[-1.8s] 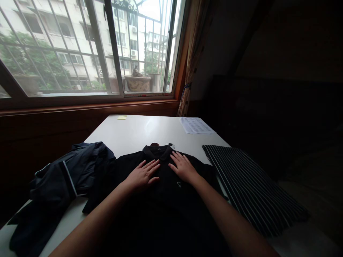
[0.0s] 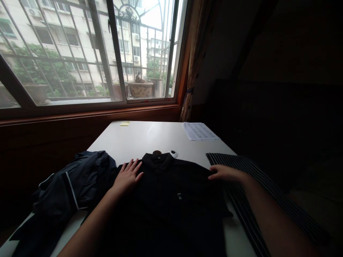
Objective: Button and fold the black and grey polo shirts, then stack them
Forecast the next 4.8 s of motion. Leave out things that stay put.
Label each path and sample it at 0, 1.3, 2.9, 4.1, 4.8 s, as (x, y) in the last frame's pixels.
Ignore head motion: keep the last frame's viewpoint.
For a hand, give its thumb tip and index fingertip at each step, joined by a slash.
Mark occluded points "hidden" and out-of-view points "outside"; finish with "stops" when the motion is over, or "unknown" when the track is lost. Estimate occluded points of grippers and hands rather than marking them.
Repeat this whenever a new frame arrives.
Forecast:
black polo shirt: (158, 214) (162, 209) (165, 212) stops
left hand: (143, 174)/(143, 163) (199, 179)/(198, 168) (193, 167)/(190, 163) (184, 188)/(186, 166) (182, 177)/(188, 168)
right hand: (209, 178)/(210, 176) (229, 178)/(232, 170) (197, 198)/(193, 176) (216, 225)/(204, 219) (217, 223)/(207, 218)

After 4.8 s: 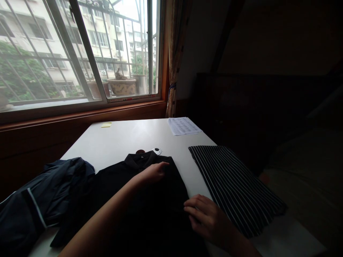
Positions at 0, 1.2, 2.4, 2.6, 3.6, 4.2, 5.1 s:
left hand: (163, 174)/(169, 164) (174, 171)/(177, 161) (156, 195)/(160, 174) (155, 189)/(161, 174) (157, 199)/(165, 193) (154, 192)/(159, 194) (140, 174)/(137, 162)
right hand: (194, 215)/(184, 212) (178, 205)/(169, 195) (173, 229)/(166, 201) (174, 229)/(167, 201) (166, 173)/(166, 161) (185, 205)/(177, 189) (157, 183)/(159, 168)

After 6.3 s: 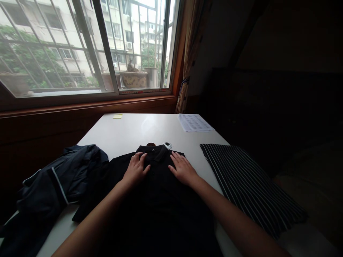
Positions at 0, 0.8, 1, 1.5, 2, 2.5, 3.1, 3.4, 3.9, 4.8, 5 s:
black polo shirt: (157, 208) (155, 203) (155, 200) (157, 197) (158, 192) (159, 187) (155, 191) stops
left hand: (149, 165)/(146, 154) (144, 159)/(142, 152) (145, 157)/(143, 150) (147, 155)/(144, 148) (148, 151)/(144, 145) (149, 147)/(145, 141) (148, 146)/(145, 141) (148, 147)/(145, 140) (145, 150)/(143, 142) (127, 251)/(140, 225) (115, 241)/(131, 229)
right hand: (169, 166)/(171, 155) (172, 154)/(174, 148) (173, 152)/(175, 145) (175, 148)/(176, 141) (175, 143)/(175, 138) (174, 139)/(174, 135) (158, 152)/(161, 144) (157, 169)/(160, 157) (174, 213)/(171, 189) (208, 226)/(201, 208) (211, 223)/(201, 213)

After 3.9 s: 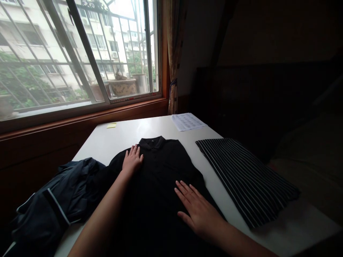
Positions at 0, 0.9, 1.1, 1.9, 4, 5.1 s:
left hand: (143, 155)/(140, 148) outside/(147, 232) (124, 253)/(139, 237) (117, 243)/(128, 238) (141, 176)/(139, 166) (144, 159)/(139, 152)
right hand: (179, 213)/(174, 190) (213, 220)/(205, 204) (215, 216)/(205, 208) (210, 202)/(204, 188) unknown

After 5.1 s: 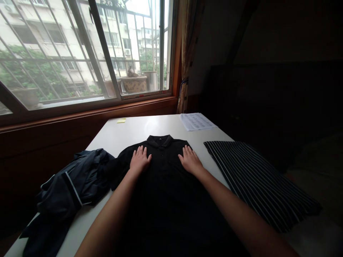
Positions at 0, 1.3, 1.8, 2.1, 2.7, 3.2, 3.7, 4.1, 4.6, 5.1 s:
black polo shirt: (163, 192) (165, 190) (165, 188) (165, 185) (165, 177) (165, 173) (165, 173) (165, 177) stops
left hand: (151, 155)/(146, 148) (147, 150)/(145, 145) (147, 147)/(144, 143) (148, 145)/(145, 141) (149, 141)/(145, 137) (149, 138)/(145, 135) (149, 140)/(147, 135) (145, 149)/(146, 143) (152, 189)/(155, 174) (145, 223)/(150, 200)
right hand: (179, 155)/(184, 148) (182, 150)/(183, 146) (182, 148)/(184, 142) (182, 145)/(184, 140) (180, 141)/(182, 136) (180, 138)/(181, 134) (180, 139)/(181, 134) (193, 148)/(192, 142) (197, 181)/(196, 167) (205, 203)/(202, 182)

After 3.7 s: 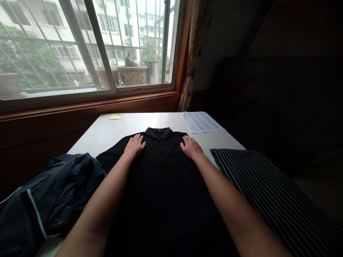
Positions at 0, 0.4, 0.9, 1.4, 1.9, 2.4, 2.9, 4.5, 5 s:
black polo shirt: (162, 181) (162, 186) (162, 186) (162, 186) (162, 186) (162, 186) (162, 189) (165, 211) (165, 226)
left hand: (145, 142)/(142, 136) (139, 155)/(140, 147) (144, 214)/(149, 192) outside/(139, 237) outside outside outside outside outside
right hand: (181, 143)/(183, 137) (196, 156)/(195, 148) (202, 204)/(200, 183) (213, 236)/(209, 207) outside/(215, 227) outside/(213, 235) (228, 253)/(224, 255) outside outside

